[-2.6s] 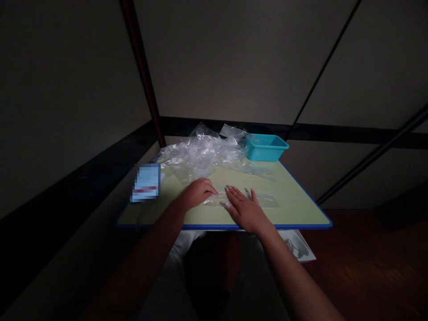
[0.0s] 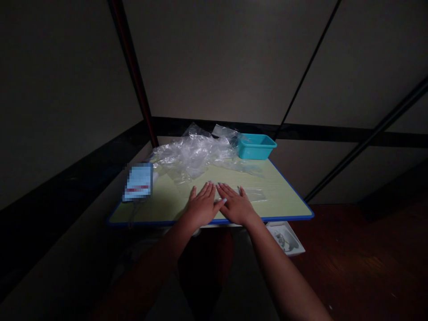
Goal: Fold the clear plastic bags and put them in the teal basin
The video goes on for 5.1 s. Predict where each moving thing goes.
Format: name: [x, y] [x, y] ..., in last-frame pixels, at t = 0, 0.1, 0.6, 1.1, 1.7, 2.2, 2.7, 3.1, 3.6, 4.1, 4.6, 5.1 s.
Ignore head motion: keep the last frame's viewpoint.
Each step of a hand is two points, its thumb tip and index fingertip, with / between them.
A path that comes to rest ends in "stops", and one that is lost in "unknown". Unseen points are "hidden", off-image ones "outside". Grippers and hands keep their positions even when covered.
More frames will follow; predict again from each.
left hand: [222, 201]/[217, 187] [220, 201]/[214, 188] [219, 203]/[212, 188] [219, 204]/[212, 188] [222, 201]/[221, 183] [224, 206]/[232, 193] [225, 207]/[235, 200] [224, 208]/[235, 202] [225, 208]/[236, 201] [225, 209]/[235, 201] stops
right hand: [220, 204]/[217, 186] [218, 203]/[217, 187] [234, 192]/[237, 178] [251, 189]/[261, 187] [251, 189]/[258, 188] [253, 188]/[257, 188] [257, 186]/[258, 189] [259, 188]/[260, 193] [256, 178]/[257, 182] [254, 175]/[255, 180] [253, 180]/[247, 180] [235, 185]/[231, 185]

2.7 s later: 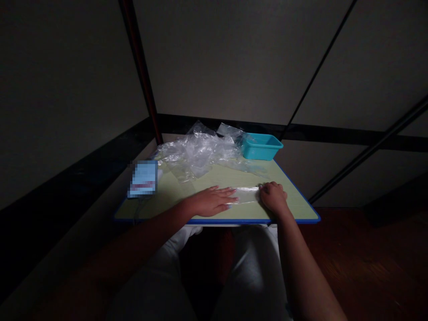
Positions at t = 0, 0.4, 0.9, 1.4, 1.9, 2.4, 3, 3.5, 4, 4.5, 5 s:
folded clear plastic bag: [238, 195] [239, 195] [239, 192] [238, 192] [236, 192] [235, 190] [226, 192] [217, 193] [213, 195] stops
left hand: [229, 207]/[239, 200] [228, 207]/[239, 202] [229, 208]/[240, 201] [229, 209]/[239, 201] [228, 210]/[239, 202] [228, 212]/[236, 202] [219, 202]/[221, 188] [210, 209]/[215, 196] [206, 204]/[212, 198] [204, 201]/[212, 193] [203, 200]/[211, 190]
right hand: [261, 187]/[262, 189] [263, 189]/[265, 194] [261, 178]/[262, 183] [260, 176]/[260, 180] [259, 181]/[253, 180] [239, 185]/[236, 184] [235, 187]/[235, 176] [232, 198]/[230, 179] [229, 199]/[222, 182] unknown

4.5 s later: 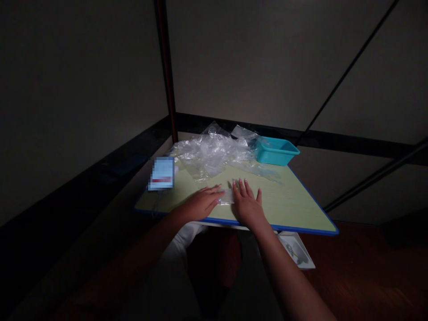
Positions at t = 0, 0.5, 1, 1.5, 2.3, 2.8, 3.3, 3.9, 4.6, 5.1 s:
left hand: [218, 201]/[227, 194] [218, 200]/[225, 191] [221, 200]/[228, 188] [219, 192]/[223, 177] [218, 196]/[222, 180] [218, 197]/[225, 186] [218, 194]/[224, 191] stops

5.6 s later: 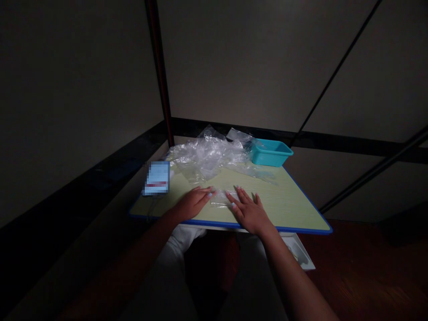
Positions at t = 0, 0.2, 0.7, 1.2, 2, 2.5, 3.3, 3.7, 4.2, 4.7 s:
left hand: [210, 195]/[218, 192] [211, 193]/[216, 189] [224, 205]/[225, 189] [213, 205]/[216, 190] [212, 205]/[217, 189] [214, 206]/[218, 191] [213, 200]/[220, 193] [213, 199]/[219, 191] [251, 209]/[247, 192] [250, 210]/[243, 192]
right hand: [232, 206]/[228, 193] [231, 206]/[227, 194] [231, 208]/[228, 192] [224, 219]/[216, 209] [225, 219]/[215, 208] [226, 217]/[217, 199] [223, 214]/[221, 193] [231, 205]/[233, 190] [234, 211]/[234, 191] [235, 211]/[234, 191]

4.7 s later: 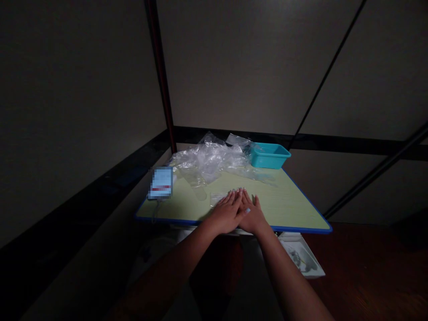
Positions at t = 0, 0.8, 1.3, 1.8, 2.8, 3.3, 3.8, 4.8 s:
left hand: [249, 210]/[243, 194] [260, 209]/[251, 193] [245, 205]/[241, 190] [235, 209]/[229, 193] [237, 207]/[229, 196] [233, 209]/[225, 196] [227, 210]/[225, 196] [229, 211]/[231, 197]
right hand: [235, 212]/[234, 194] [235, 216]/[232, 195] [234, 211]/[232, 192] [231, 209]/[238, 191] [233, 209]/[238, 191] [236, 205]/[240, 185] [225, 203]/[224, 191] [270, 187]/[259, 184]

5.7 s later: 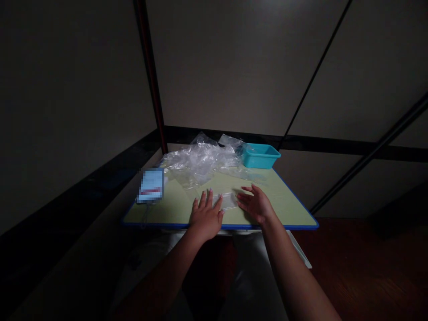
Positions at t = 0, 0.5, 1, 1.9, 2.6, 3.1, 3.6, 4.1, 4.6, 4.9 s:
right hand: [253, 184]/[243, 189] [239, 189]/[236, 193] [231, 194]/[234, 200] [234, 196]/[236, 199] [235, 196]/[237, 200] [232, 197]/[235, 201] [237, 194]/[238, 199] [233, 196]/[232, 199] [228, 203]/[223, 196] [234, 204]/[231, 194]

